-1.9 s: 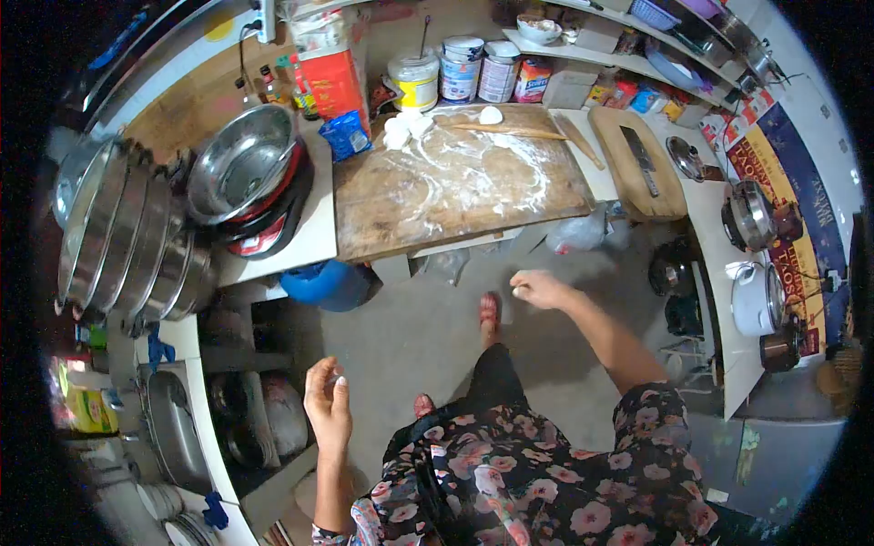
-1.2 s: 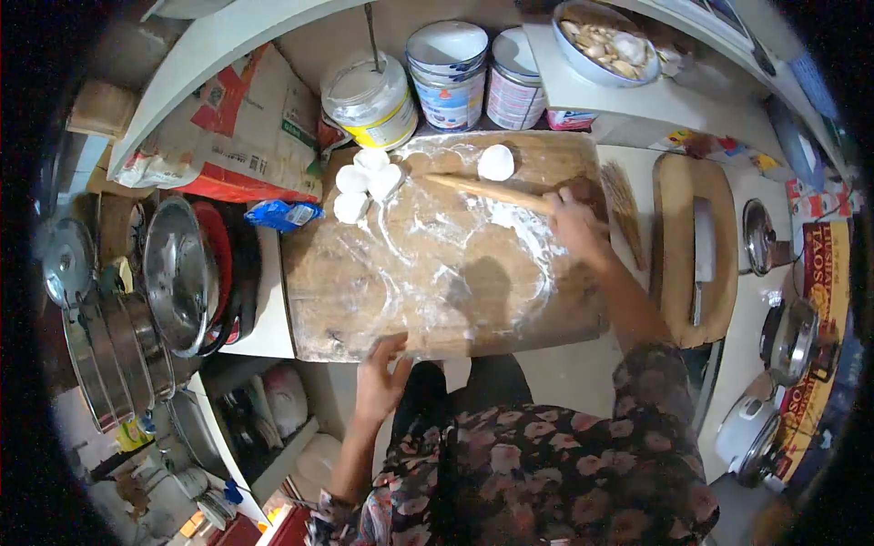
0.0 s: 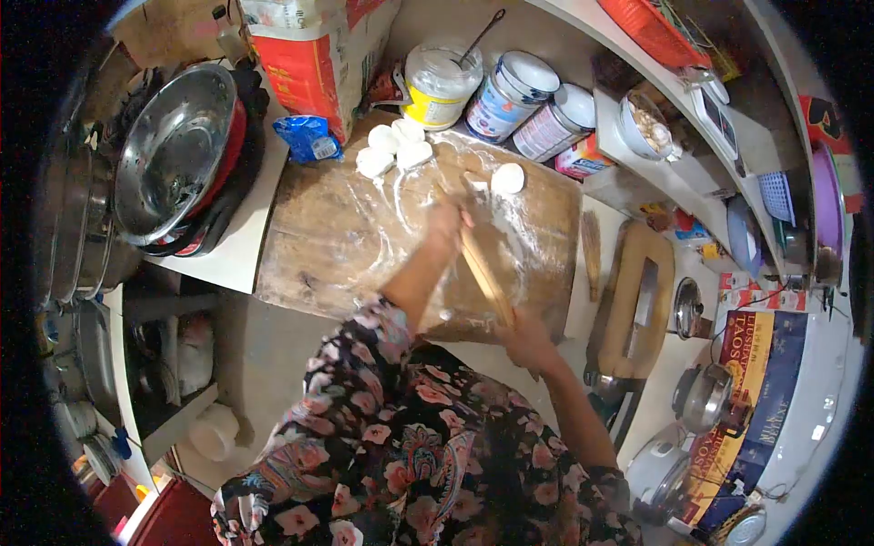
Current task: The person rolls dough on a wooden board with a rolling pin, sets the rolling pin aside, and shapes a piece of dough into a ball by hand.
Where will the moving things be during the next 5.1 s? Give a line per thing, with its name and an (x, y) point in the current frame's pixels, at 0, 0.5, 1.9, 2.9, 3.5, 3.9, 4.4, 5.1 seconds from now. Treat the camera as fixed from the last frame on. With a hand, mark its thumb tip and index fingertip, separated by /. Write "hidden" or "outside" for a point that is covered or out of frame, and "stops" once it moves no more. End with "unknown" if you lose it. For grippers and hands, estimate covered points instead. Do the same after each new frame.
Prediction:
long wooden rolling pin: (475, 257) (473, 241) (522, 218) hidden hidden hidden hidden hidden
white dough piece: (507, 179) (507, 179) (507, 179) (507, 179) (507, 179) (507, 179) (487, 248) (490, 270)
left hand: (452, 200)/(461, 204) (464, 196)/(466, 201) (421, 247)/(418, 234) (335, 271)/(332, 263) (363, 253)/(362, 242) (400, 287)/(398, 276) (462, 300)/(457, 295) (488, 254)/(487, 235)
right hand: (498, 325)/(506, 318) (504, 313)/(512, 302) (573, 203)/(562, 204) (399, 43)/(410, 30) (480, 171)/(479, 163) (522, 208)/(538, 189) (488, 259)/(495, 234) (490, 281)/(491, 272)

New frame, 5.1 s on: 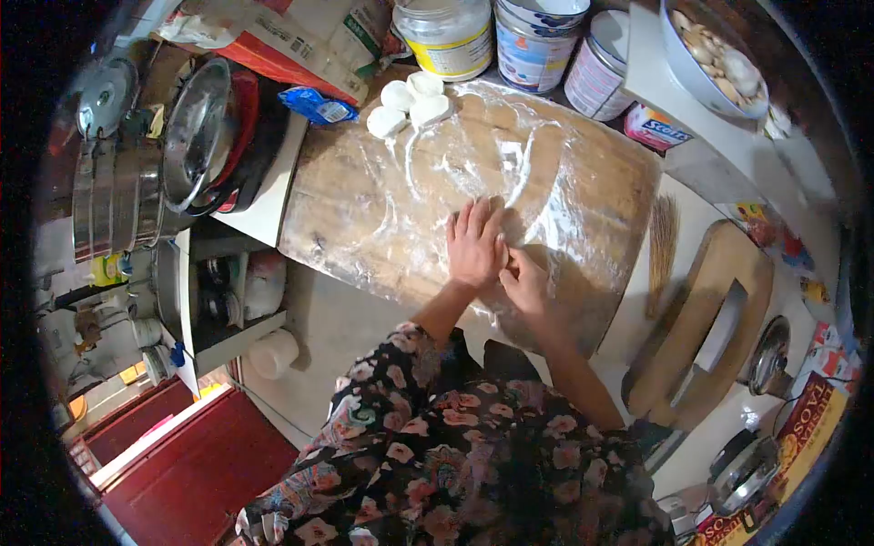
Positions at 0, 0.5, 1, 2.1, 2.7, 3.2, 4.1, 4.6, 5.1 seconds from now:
white dough piece: (500, 254) (471, 257) (492, 227) (478, 251) (475, 256) (452, 263) (479, 232) (483, 253) (472, 272)
left hand: (498, 235)/(498, 211) (463, 229)/(466, 216) (476, 203)/(475, 176) (468, 221)/(467, 199) (466, 235)/(466, 215) (443, 233)/(455, 224) (474, 193)/(473, 169) (471, 220)/(472, 200) (467, 247)/(466, 226)
right hand: (500, 267)/(507, 257) (477, 271)/(473, 257) (485, 246)/(491, 239) (481, 257)/(490, 243) (479, 254)/(484, 243) (465, 269)/(467, 252) (478, 256)/(487, 241) (483, 259)/(490, 245) (475, 271)/(477, 260)

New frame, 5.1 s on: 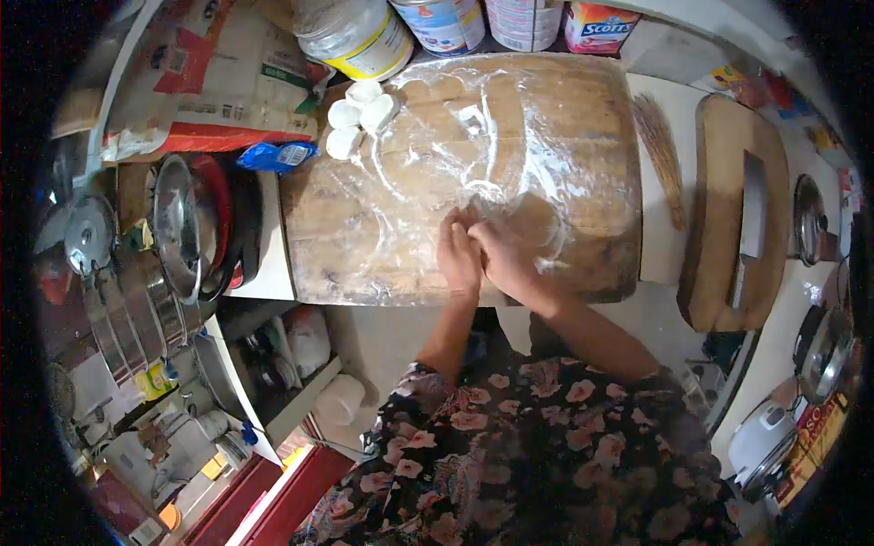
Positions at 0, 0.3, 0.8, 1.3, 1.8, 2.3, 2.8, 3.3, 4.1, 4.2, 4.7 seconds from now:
white dough piece: (479, 247) (479, 212) (493, 226) (494, 236) (480, 238) (484, 233) (507, 202) (517, 193) (503, 190) (479, 201) (499, 181)
left hand: (464, 225)/(455, 205) (460, 182)/(446, 158) (472, 186)/(459, 169) (477, 206)/(472, 194) (458, 210)/(472, 201) (470, 201)/(489, 194) (498, 169)/(493, 152) (520, 153)/(516, 128) (502, 158)/(509, 148) (478, 164)/(495, 163) (494, 151)/(504, 145)
right hand: (481, 244)/(477, 233) (480, 230)/(484, 216) (490, 232)/(496, 218) (490, 234)/(493, 222) (489, 240)/(488, 226) (497, 238)/(495, 225) (503, 217)/(507, 199) (514, 208)/(518, 196) (499, 201)/(504, 194) (490, 206)/(497, 192) (498, 195)/(503, 184)

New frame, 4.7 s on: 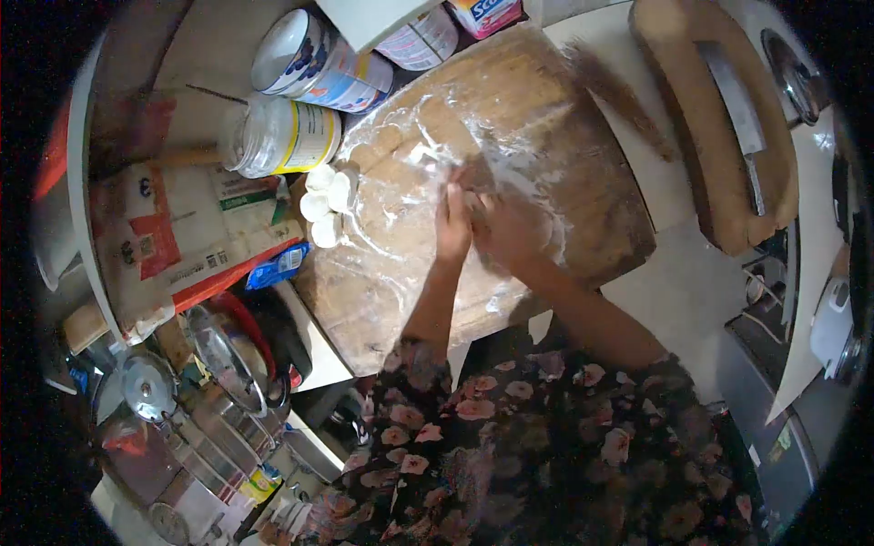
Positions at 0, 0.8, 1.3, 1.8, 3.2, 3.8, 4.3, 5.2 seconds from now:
white dough piece: (472, 207) (466, 228) (470, 224) (482, 202) (483, 222) (486, 221) (490, 217) (506, 193)
left hand: (451, 185)/(460, 170) (439, 208)/(457, 197) (441, 199)/(465, 187) (460, 178)/(462, 161) (457, 202)/(482, 196) (462, 198)/(484, 191) (459, 187)/(482, 176) (487, 163)/(476, 149)
right hand: (478, 220)/(479, 207) (475, 232)/(474, 218) (481, 229)/(483, 211) (478, 219)/(489, 208) (486, 229)/(492, 212) (491, 224)/(496, 207) (500, 212)/(505, 200) (509, 204)/(514, 195)

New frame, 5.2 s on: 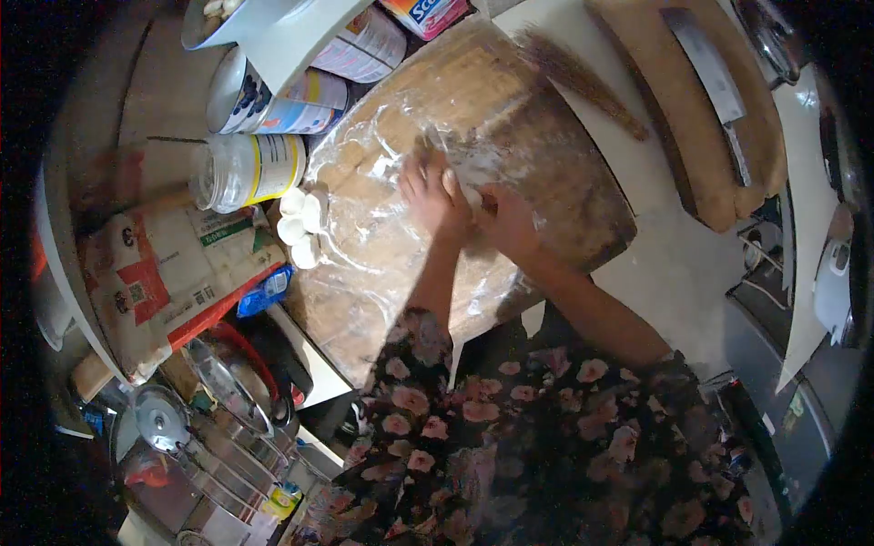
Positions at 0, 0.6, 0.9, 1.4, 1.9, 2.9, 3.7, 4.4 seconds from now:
white dough piece: (470, 197) (467, 198) (449, 222) (453, 203) (440, 205) (448, 193) (460, 165) (476, 166)
left hand: (446, 169)/(435, 155) (447, 170)/(436, 155) (419, 196)/(440, 181) (430, 178)/(432, 159) (417, 168)/(400, 151) (416, 174)/(419, 162) (437, 132)/(423, 116) (450, 138)/(436, 119)
right hand: (474, 208)/(479, 197) (473, 213)/(474, 198) (456, 223)/(463, 205) (451, 214)/(459, 198) (443, 218)/(442, 204) (451, 198)/(445, 179) (469, 182)/(468, 167) (478, 183)/(479, 166)

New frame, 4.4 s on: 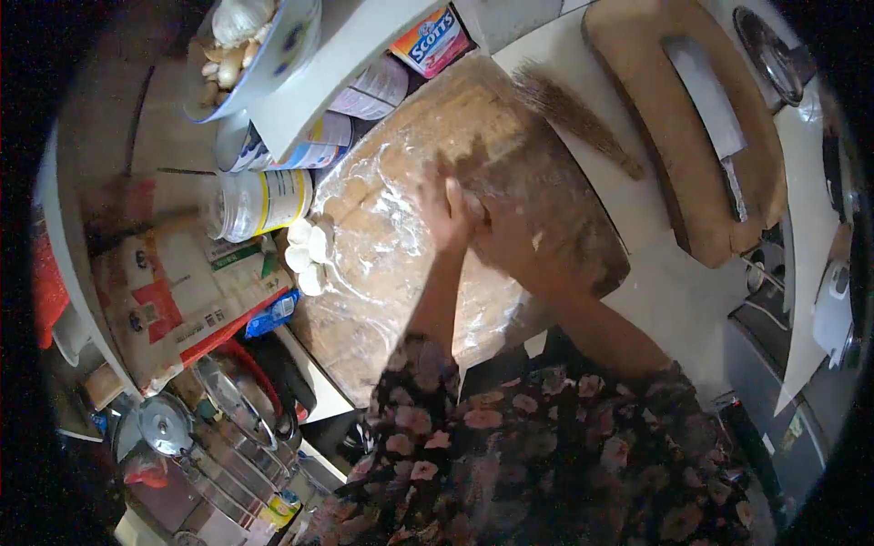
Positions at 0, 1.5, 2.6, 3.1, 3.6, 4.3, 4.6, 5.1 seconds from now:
white dough piece: (472, 209) (505, 215) (478, 234) (459, 239) (454, 242) stops
left hand: (448, 182)/(436, 161) (486, 191)/(484, 177) (464, 227)/(453, 196) (428, 242)/(432, 211) (421, 247)/(426, 212) (423, 248)/(432, 213) (419, 252)/(428, 218) (422, 239)/(442, 221)
right hand: (474, 225)/(476, 208) (506, 224)/(511, 203) (491, 241)/(489, 218) (457, 208)/(447, 198) (472, 202)/(450, 192) (469, 194)/(447, 186) (470, 199)/(450, 187) (445, 222)/(439, 200)

